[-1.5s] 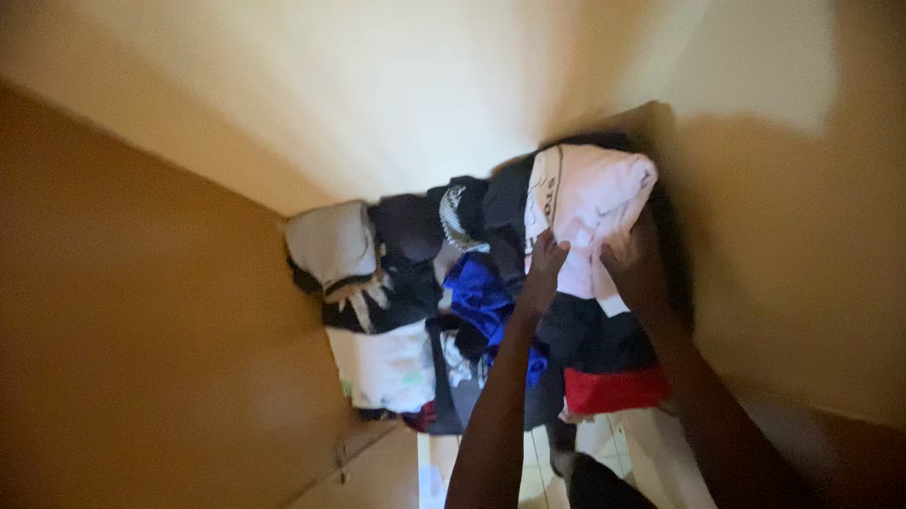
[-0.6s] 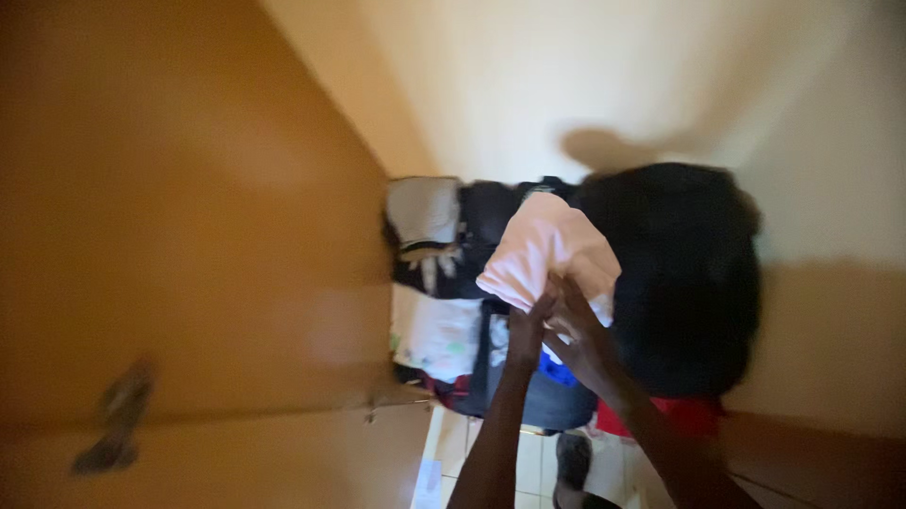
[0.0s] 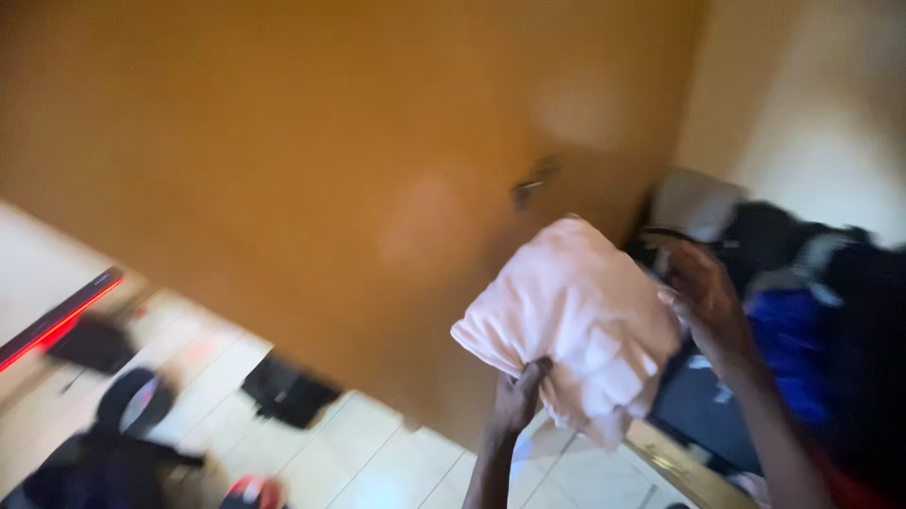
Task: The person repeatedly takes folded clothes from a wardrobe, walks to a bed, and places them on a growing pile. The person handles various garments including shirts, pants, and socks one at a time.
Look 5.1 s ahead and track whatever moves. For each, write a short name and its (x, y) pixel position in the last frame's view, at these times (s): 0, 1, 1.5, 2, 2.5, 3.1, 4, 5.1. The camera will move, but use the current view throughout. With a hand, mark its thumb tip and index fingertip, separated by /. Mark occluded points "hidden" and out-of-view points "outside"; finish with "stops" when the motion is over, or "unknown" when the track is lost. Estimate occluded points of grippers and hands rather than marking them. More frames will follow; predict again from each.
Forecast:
pale pink folded garment: (569, 325) outside outside outside outside outside stops
left hand: (544, 364)/(543, 347) outside outside outside outside outside (98, 505)/(130, 508) (562, 404)/(567, 420)
right hand: (666, 298)/(679, 258) outside outside outside outside outside outside (631, 487)/(618, 458)

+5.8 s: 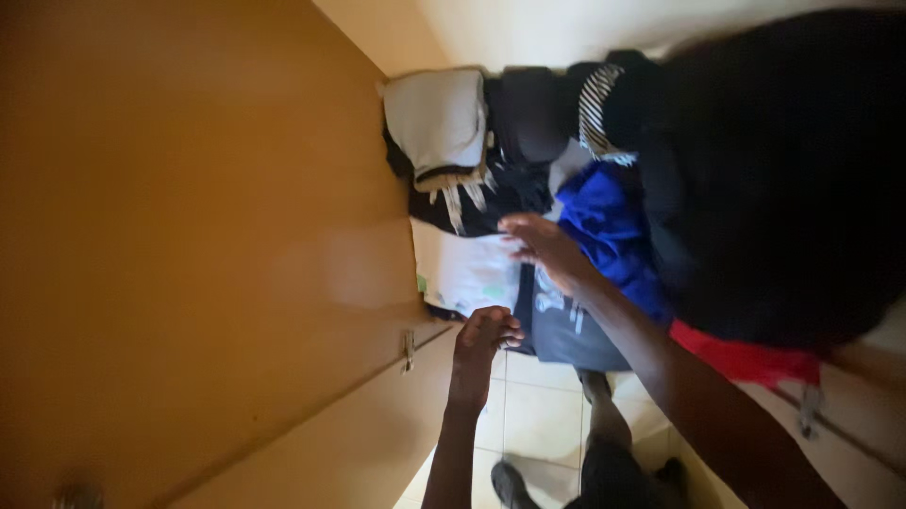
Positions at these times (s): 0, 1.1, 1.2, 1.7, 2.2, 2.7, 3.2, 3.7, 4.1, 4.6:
light grey folded knit garment: (436, 122) (440, 199) (460, 231) (449, 393) outside outside outside outside outside outside
left hand: (485, 322)/(505, 315) (436, 261)/(423, 244) (452, 293)/(433, 278) outside outside outside outside outside outside outside
right hand: (518, 225)/(506, 224) (444, 288)/(448, 275) (459, 336)/(459, 325) (472, 475)/(458, 434) outside outside outside outside outside outside

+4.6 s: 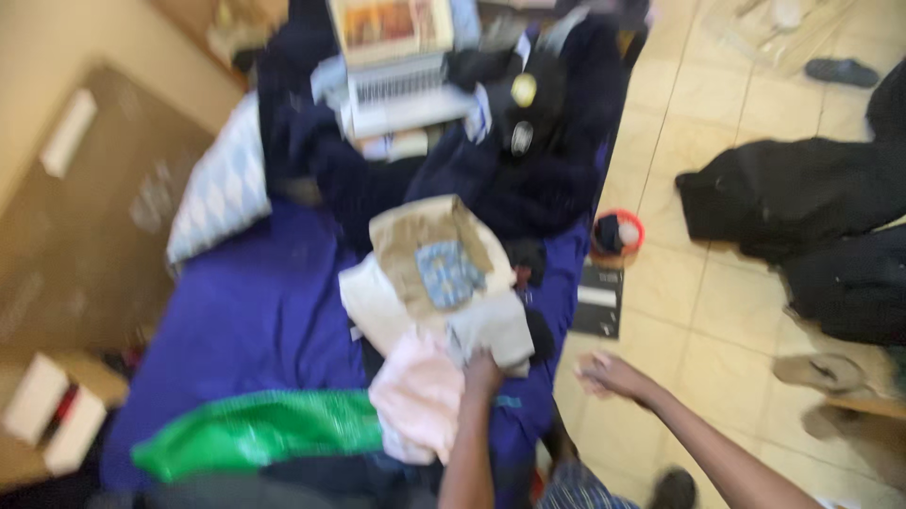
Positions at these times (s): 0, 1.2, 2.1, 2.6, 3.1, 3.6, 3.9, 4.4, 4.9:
light grey folded knit garment: (490, 329) hidden hidden hidden hidden hidden hidden hidden (416, 357)

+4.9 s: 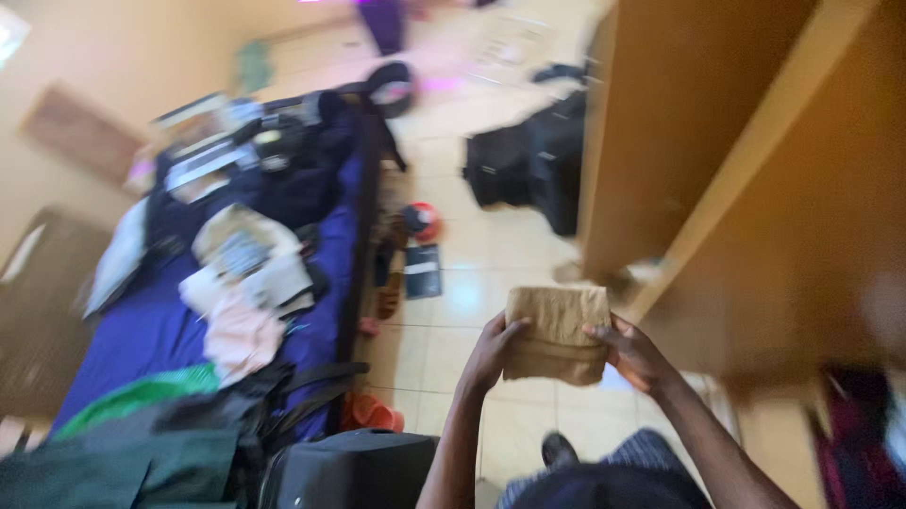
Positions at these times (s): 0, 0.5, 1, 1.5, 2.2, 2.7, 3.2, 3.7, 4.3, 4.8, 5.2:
tan folded cloth: (556, 334) (364, 320) (307, 237) (290, 222) (257, 266) (216, 271) stops
left hand: (526, 319)/(534, 318) (312, 336)/(323, 329) (253, 263)/(266, 262) (240, 237)/(256, 238) (211, 266)/(220, 266) (233, 233)/(229, 235) (205, 127)/(218, 123) (332, 176)/(349, 182) (488, 327)/(494, 344) (623, 465)/(619, 480) outside
right hand: (591, 327)/(579, 312) (364, 289)/(361, 294) (292, 204)/(299, 215) (257, 183)/(259, 195) (242, 231)/(246, 235) (252, 219)/(258, 225) (244, 135)/(258, 136) (327, 200)/(358, 186) (446, 396)/(486, 374) outside outside

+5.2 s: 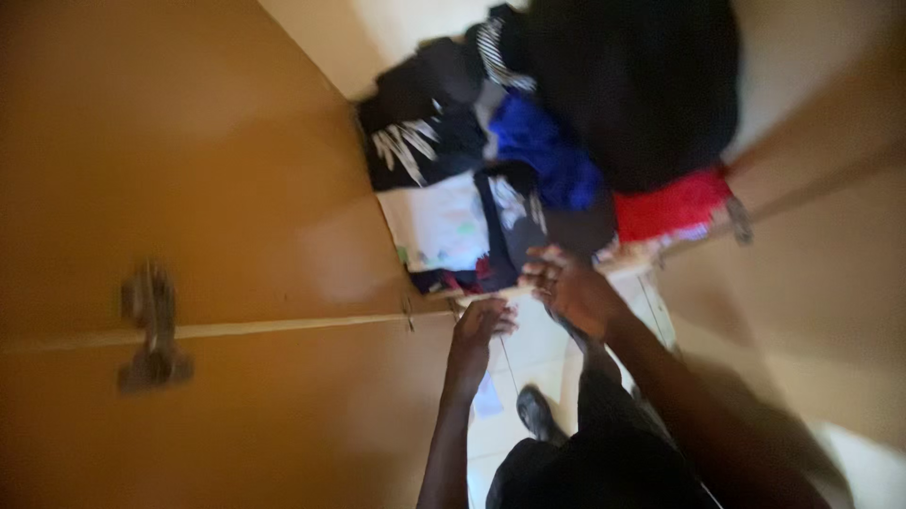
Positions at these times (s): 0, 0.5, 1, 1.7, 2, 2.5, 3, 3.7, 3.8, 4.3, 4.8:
black folded shirt with white print: (425, 147) (425, 147) (425, 147) (453, 232) (461, 271) (482, 460) outside outside outside outside outside
left hand: (493, 309)/(505, 305) (447, 223)/(460, 218) (422, 210)/(433, 205) (420, 243)/(422, 235) (416, 362)/(406, 326) outside outside outside outside outside outside
right hand: (557, 251)/(532, 255) (467, 148)/(464, 151) (446, 149)/(443, 157) (514, 227)/(496, 205) (509, 235)/(485, 219) (510, 383)/(461, 387) outside outside outside outside outside

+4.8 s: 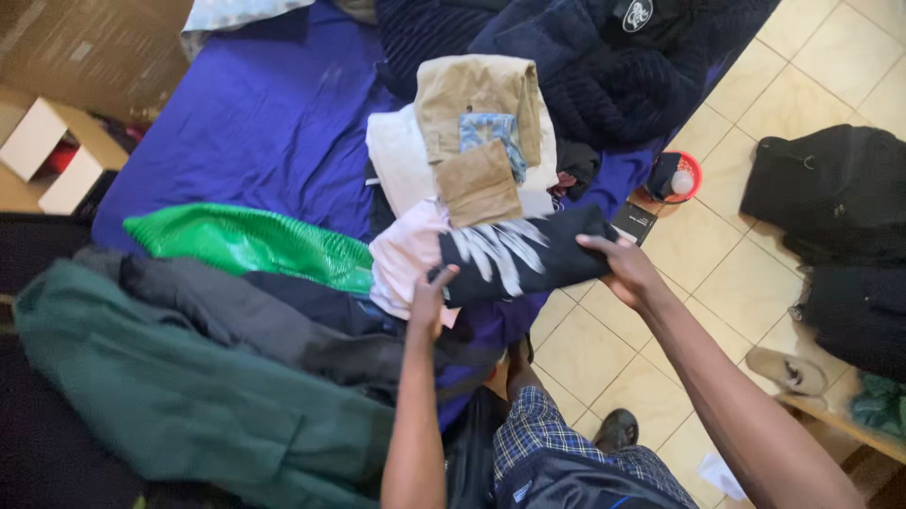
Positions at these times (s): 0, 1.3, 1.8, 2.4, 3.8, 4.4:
left hand: (455, 267)/(454, 257) outside outside outside outside outside
right hand: (584, 237)/(576, 228) outside outside outside outside outside

